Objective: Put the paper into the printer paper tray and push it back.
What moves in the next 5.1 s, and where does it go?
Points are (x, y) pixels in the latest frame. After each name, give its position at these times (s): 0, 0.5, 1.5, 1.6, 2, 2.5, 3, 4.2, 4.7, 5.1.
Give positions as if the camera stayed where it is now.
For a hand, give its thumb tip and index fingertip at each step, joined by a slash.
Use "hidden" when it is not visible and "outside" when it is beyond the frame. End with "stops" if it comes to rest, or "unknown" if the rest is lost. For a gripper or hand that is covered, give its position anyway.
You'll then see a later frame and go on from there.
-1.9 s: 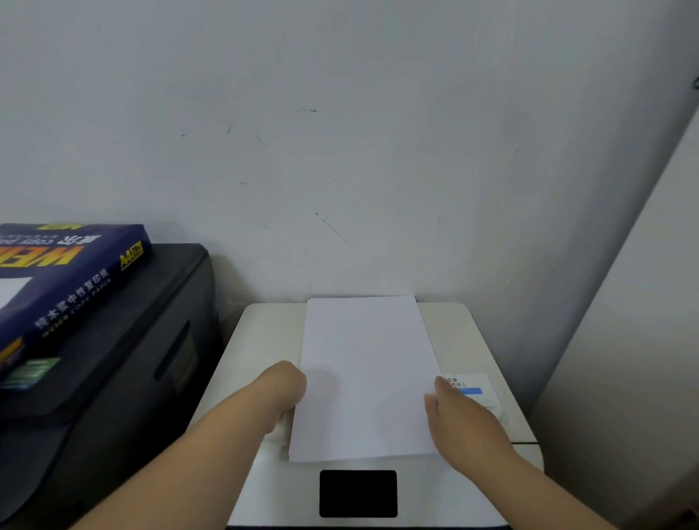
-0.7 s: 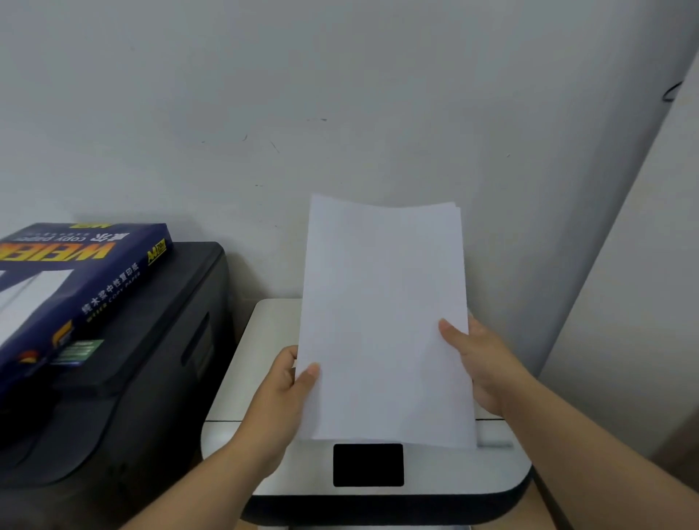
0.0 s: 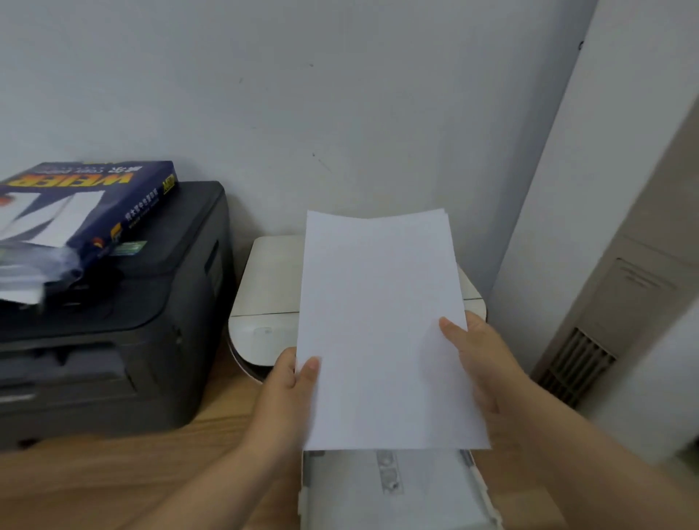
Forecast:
stack of white paper: (386, 328) (420, 509) outside outside outside outside (399, 514) (395, 516) (388, 489) (387, 480)
left hand: (315, 354)/(324, 358) outside outside outside outside outside outside outside outside outside/(304, 521)
right hand: (437, 313)/(429, 316) (482, 487)/(471, 473) outside outside/(466, 519) (474, 526)/(468, 510) (474, 516)/(463, 520) (480, 502)/(471, 491) outside outside/(461, 500) (464, 515)/(458, 481)

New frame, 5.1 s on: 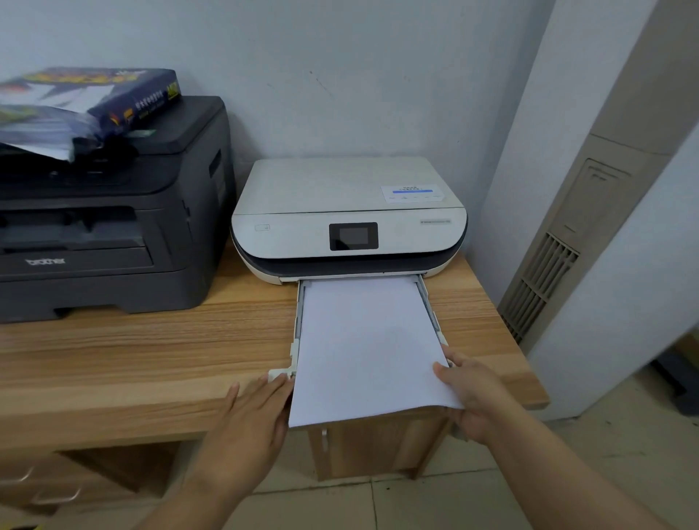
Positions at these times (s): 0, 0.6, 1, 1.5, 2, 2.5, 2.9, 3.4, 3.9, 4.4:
stack of white paper: (368, 343) (366, 338) (365, 329) stops
left hand: (287, 397)/(297, 362) (273, 427)/(291, 413) (277, 427)/(290, 419) (278, 426)/(292, 415) (280, 406)/(287, 410) (280, 402)/(290, 420) (302, 372)/(295, 343) (309, 366)/(300, 341) (306, 358)/(299, 340) (304, 356)/(298, 343)
right hand: (430, 364)/(429, 346) (427, 364)/(433, 337) (421, 358)/(427, 333) (410, 371)/(420, 336) (407, 365)/(412, 326) (399, 369)/(401, 325) (426, 373)/(427, 331) (429, 369)/(434, 329) stops

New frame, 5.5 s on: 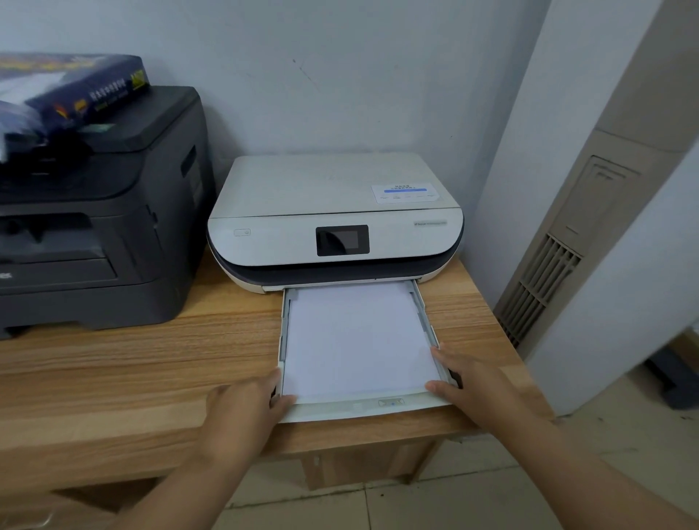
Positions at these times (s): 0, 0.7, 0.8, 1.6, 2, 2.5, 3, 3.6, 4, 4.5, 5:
left hand: (297, 378)/(285, 365) (283, 342)/(300, 334) (281, 333)/(298, 334) (282, 310)/(298, 295) (288, 309)/(292, 294) (281, 319)/(291, 309) (275, 347)/(288, 332) (275, 353)/(289, 340) (284, 361)/(288, 340) (278, 365)/(291, 350) (278, 364)/(292, 350)
right hand: (425, 381)/(430, 339) (426, 331)/(423, 322) (424, 321)/(419, 315) (422, 292)/(407, 293) (425, 307)/(421, 303) (432, 314)/(415, 313) (448, 341)/(434, 342) (445, 345)/(422, 345) (444, 355)/(431, 344) (449, 354)/(429, 345) (451, 351)/(430, 341)

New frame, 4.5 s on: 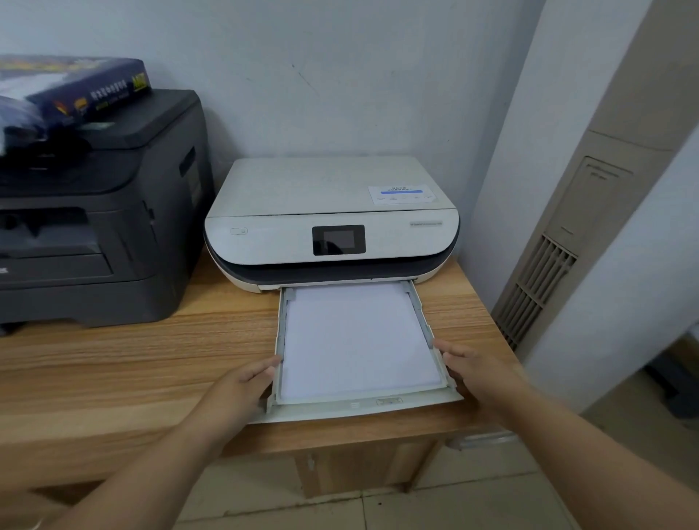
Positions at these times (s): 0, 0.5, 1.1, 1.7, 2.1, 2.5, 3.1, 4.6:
stack of white paper: (355, 339) (355, 339) (355, 339) (356, 336) (355, 329) (350, 314) (347, 295) hidden
light gray printer paper tray: (356, 349) (356, 349) (357, 348) (356, 340) (356, 333) (349, 317) (345, 294) (344, 282)
left hand: (272, 362)/(285, 347) (271, 361)/(286, 348) (285, 437)/(278, 351) (278, 395)/(240, 339) (277, 380)/(220, 326) (280, 346)/(223, 289) (287, 295)/(255, 248) (290, 284)/(275, 223)
right hand: (445, 352)/(425, 344) (446, 350)/(426, 341) (435, 407)/(436, 339) (430, 380)/(460, 325) (433, 367)/(472, 314) (420, 336)/(463, 287) (404, 281)/(430, 251) (396, 280)/(402, 233)

